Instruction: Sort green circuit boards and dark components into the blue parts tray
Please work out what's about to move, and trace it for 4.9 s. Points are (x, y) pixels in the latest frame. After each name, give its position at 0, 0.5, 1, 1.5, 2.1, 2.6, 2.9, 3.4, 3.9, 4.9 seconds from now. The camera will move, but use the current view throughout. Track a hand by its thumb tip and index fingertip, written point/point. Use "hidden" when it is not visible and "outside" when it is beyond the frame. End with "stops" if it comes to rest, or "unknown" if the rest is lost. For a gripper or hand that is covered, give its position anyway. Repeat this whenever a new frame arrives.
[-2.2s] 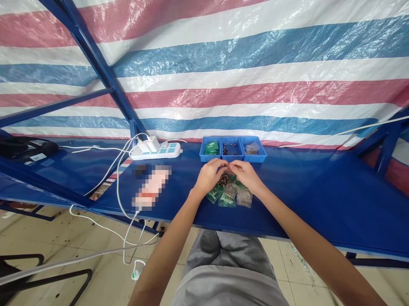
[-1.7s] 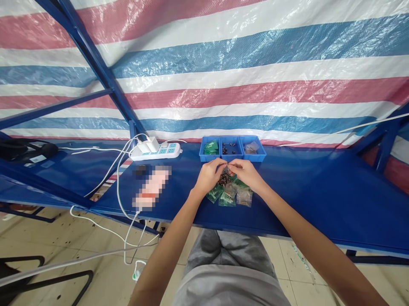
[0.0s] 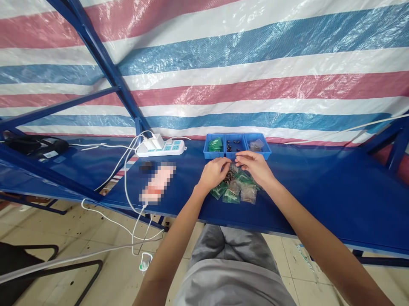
small dark component: hidden hidden hidden (228, 170) (229, 165) (229, 163) stops
left hand: (229, 165)/(232, 163) (227, 163)/(230, 161) (219, 162)/(223, 161) (221, 163)/(224, 163) (226, 169)/(227, 166) (228, 166)/(229, 165) (228, 165)/(229, 164) (228, 165)/(231, 163) (227, 163)/(232, 162) (230, 166)/(230, 163)
right hand: (237, 157)/(236, 156) (239, 155)/(236, 153) (230, 175)/(229, 175) (233, 173)/(230, 177) (233, 166)/(229, 166) (231, 165)/(228, 165) (230, 164)/(228, 168) (232, 162)/(234, 171) (233, 166)/(231, 171) (231, 160)/(230, 168)

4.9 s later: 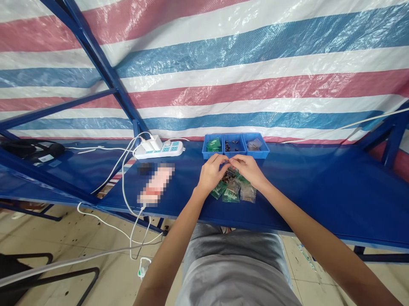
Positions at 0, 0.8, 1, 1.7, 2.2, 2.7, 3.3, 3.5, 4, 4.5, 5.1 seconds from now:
small dark component: (229, 161) (229, 161) (230, 160) (231, 160) (234, 146) hidden hidden hidden hidden hidden hidden
left hand: (229, 164)/(229, 162) (226, 161)/(230, 160) (227, 163)/(231, 159) (228, 163)/(233, 156) (220, 160)/(224, 155) (226, 170)/(227, 171) (224, 168)/(226, 167) (227, 164)/(228, 164) (229, 166)/(231, 162) (228, 163)/(229, 164) (230, 166)/(230, 168)
right hand: (230, 159)/(229, 167) (229, 162)/(227, 169) (229, 161)/(228, 170) (230, 160)/(231, 166) (240, 139)/(237, 144) (233, 171)/(231, 174) (232, 169)/(230, 172) (229, 168)/(227, 169) (231, 163)/(229, 169) (230, 165)/(228, 167) (231, 163)/(228, 163)

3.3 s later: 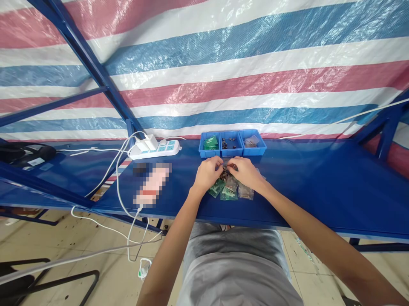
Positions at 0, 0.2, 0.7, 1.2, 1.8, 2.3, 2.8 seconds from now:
right hand: (229, 167)/(227, 170) (226, 166)/(224, 167) (228, 161)/(226, 167) (227, 163)/(225, 165) (228, 161)/(225, 161) (228, 164)/(226, 167) (230, 160)/(228, 160)

